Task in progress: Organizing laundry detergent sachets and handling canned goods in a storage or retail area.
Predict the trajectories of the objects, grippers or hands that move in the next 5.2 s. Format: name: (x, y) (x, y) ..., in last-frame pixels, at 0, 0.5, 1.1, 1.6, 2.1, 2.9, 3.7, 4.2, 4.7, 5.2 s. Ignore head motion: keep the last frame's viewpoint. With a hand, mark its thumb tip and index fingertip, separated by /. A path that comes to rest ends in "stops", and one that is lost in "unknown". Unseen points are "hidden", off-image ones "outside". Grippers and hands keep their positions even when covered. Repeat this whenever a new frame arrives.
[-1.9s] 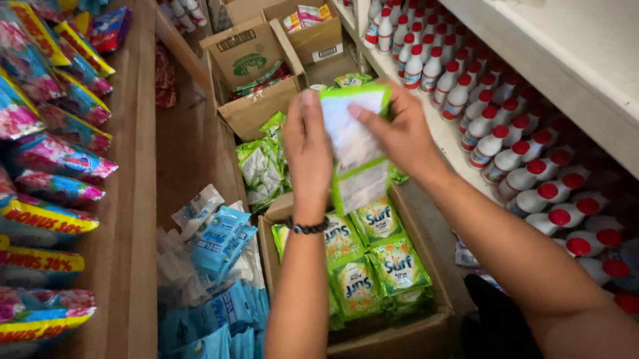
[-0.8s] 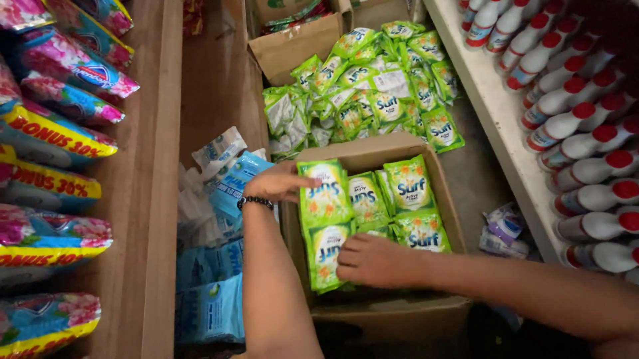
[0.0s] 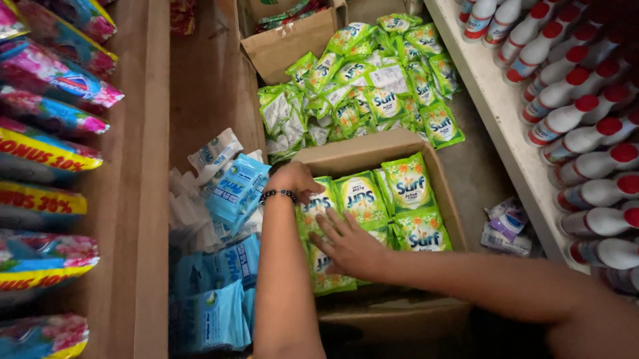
green Surf detergent sachet strip: (380, 84) (380, 84) (380, 84) (380, 84) (380, 108) (449, 86) (468, 101) (338, 145) (398, 147) (388, 151)
left hand: (323, 190)/(311, 193) (326, 188)/(307, 189) (367, 150)/(357, 142) (378, 113)/(366, 94) (378, 123)/(370, 117) (383, 117)/(373, 66) (294, 73)/(290, 56) (292, 101)/(307, 64) (361, 118)/(386, 75) (367, 87)/(396, 21)
right hand: (327, 274)/(312, 234) (334, 221)/(337, 217) (387, 154)/(395, 159) (390, 158)/(391, 156) (391, 152)/(391, 148) (398, 87)/(411, 69) (573, 129)/(522, 91) (393, 124)/(381, 88) (433, 79)/(409, 61) (420, 73)/(439, 40)

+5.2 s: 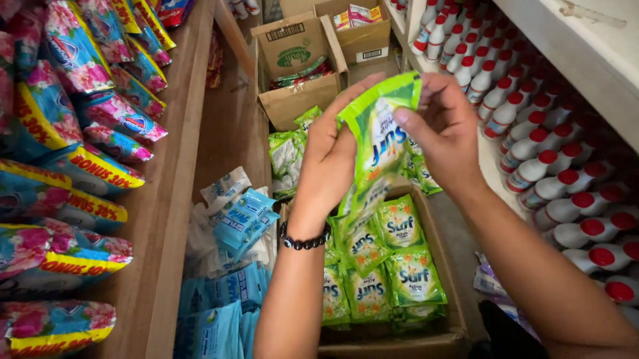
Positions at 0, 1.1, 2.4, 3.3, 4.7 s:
green Surf detergent sachet strip: (374, 170) (297, 144) (412, 139) (348, 218) (367, 256)
left hand: (360, 123)/(379, 80) (230, 89)/(206, 70) (387, 137)/(381, 101) (334, 184)/(337, 174) (364, 217)/(352, 204)
right hand: (399, 116)/(412, 94) (382, 231)/(368, 226) (432, 101)/(417, 99) (371, 251)/(360, 224) (386, 218)/(374, 211)

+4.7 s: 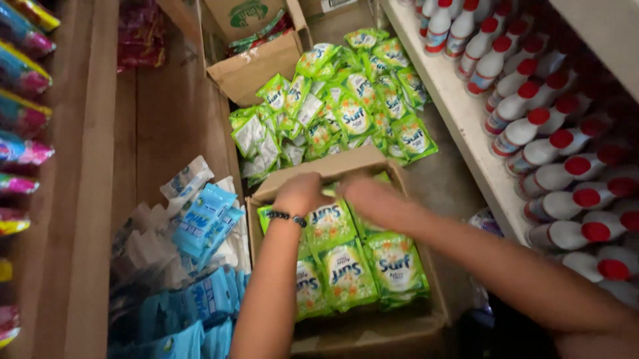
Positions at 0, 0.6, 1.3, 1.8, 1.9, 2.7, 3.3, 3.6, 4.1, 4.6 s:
green Surf detergent sachet strip: (337, 244) (327, 252) stops
green Surf detergent sachet strip: (355, 113) (355, 113) (342, 124) (345, 125) (337, 120) (361, 124) (359, 114) (310, 152) (306, 131) (257, 144)
left hand: (332, 201)/(319, 187) (347, 173)/(333, 167) (335, 145)/(328, 145) (332, 130)/(330, 137) (315, 110)/(312, 116) (322, 143)/(295, 99) (272, 107)/(277, 88) (205, 97)/(202, 71) (263, 85)/(242, 53) (174, 92)/(155, 63)
right hand: (356, 199)/(343, 193) (355, 168)/(358, 165) (358, 142)/(359, 143) (362, 121)/(364, 123) (356, 99)/(355, 100) (376, 31)/(359, 45) (432, 63)/(406, 80) (323, 144)/(309, 106) (311, 84)/(296, 75) (333, 201)/(319, 193)

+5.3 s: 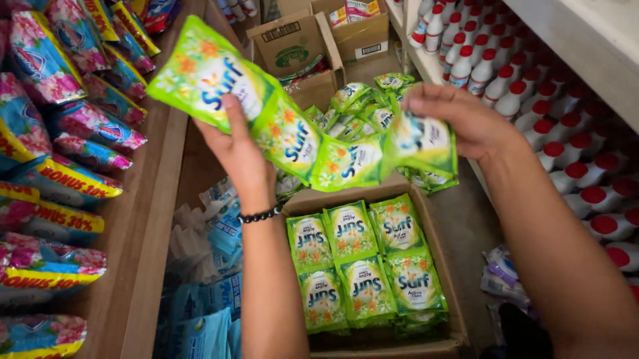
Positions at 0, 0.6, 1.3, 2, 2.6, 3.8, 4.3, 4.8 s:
green Surf detergent sachet strip: (310, 145) (346, 111) (376, 119) (379, 124) (363, 128) (406, 250) (410, 263) (410, 263)
left hand: (227, 98)/(205, 84) (333, 100)/(321, 80) (336, 99)/(346, 82) (351, 102)/(323, 89) (351, 155)/(368, 153) (390, 205)/(389, 193) (370, 177)/(366, 175) (362, 197)/(349, 197)
right hand: (412, 113)/(404, 110) (380, 111)/(368, 57) (378, 91)/(372, 63) (367, 90)/(373, 64) (382, 106)/(387, 76) (413, 208)/(402, 204) (425, 186)/(420, 179) (383, 193)/(381, 189)

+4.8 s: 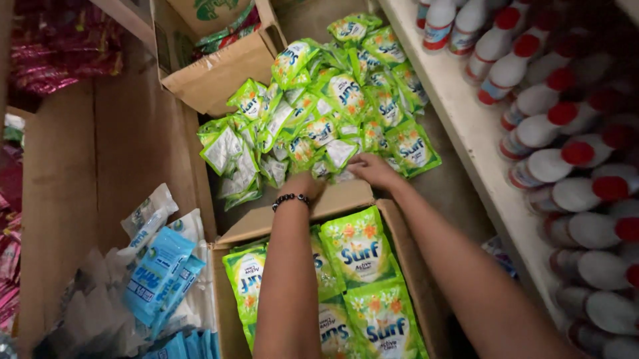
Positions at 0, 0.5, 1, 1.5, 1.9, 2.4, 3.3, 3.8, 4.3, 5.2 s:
green Surf detergent sachet strip: (339, 156) (342, 159) (338, 155) (325, 147) (294, 178) (223, 247) (398, 177) hidden hidden hidden
left hand: (325, 182)/(311, 181) (335, 186)/(330, 157) (335, 184)/(325, 153) (336, 180)/(314, 144) (309, 153)/(303, 149) (245, 127)/(243, 113) (349, 154)/(340, 148) (106, 144)/(95, 119) (145, 169)/(130, 124) (316, 221)/(292, 126)
right hand: (352, 167)/(351, 162) (342, 164)/(342, 152) (344, 154)/(343, 156) (335, 136)/(337, 143) (306, 133)/(315, 133) (285, 73)/(317, 14) unknown

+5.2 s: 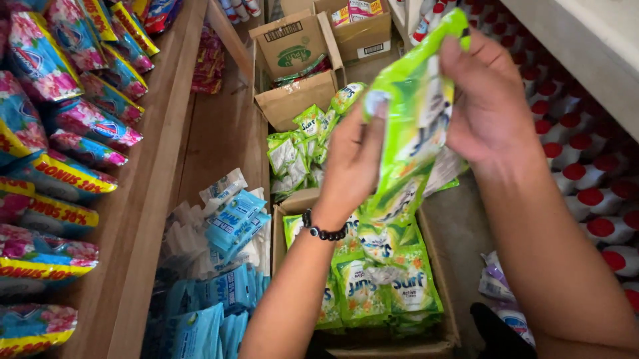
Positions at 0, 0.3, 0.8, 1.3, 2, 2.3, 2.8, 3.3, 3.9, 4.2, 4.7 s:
green Surf detergent sachet strip: (404, 165) (390, 156) (360, 153) (353, 135) (250, 122) (253, 127) (300, 132) (384, 123) (412, 121) (378, 129) (301, 240)
left hand: (390, 121)/(385, 81) (347, 95)/(372, 106) (311, 94)/(323, 80) (351, 97)/(339, 80) (167, 73)/(160, 55) (159, 90)/(144, 74) (244, 92)/(233, 78) (383, 136)/(376, 107) (402, 190)/(406, 159) (359, 196)/(363, 173) (295, 212)/(299, 196)
right hand: (452, 47)/(434, 56) (401, 74)/(407, 53) (365, 117)/(364, 88) (366, 93)/(377, 73) (357, 175)/(352, 180) (384, 184)/(373, 184) (432, 161)/(389, 113) (395, 82)/(425, 51) (431, 56)/(425, 53) (394, 108)/(393, 85) (326, 277)/(317, 268)

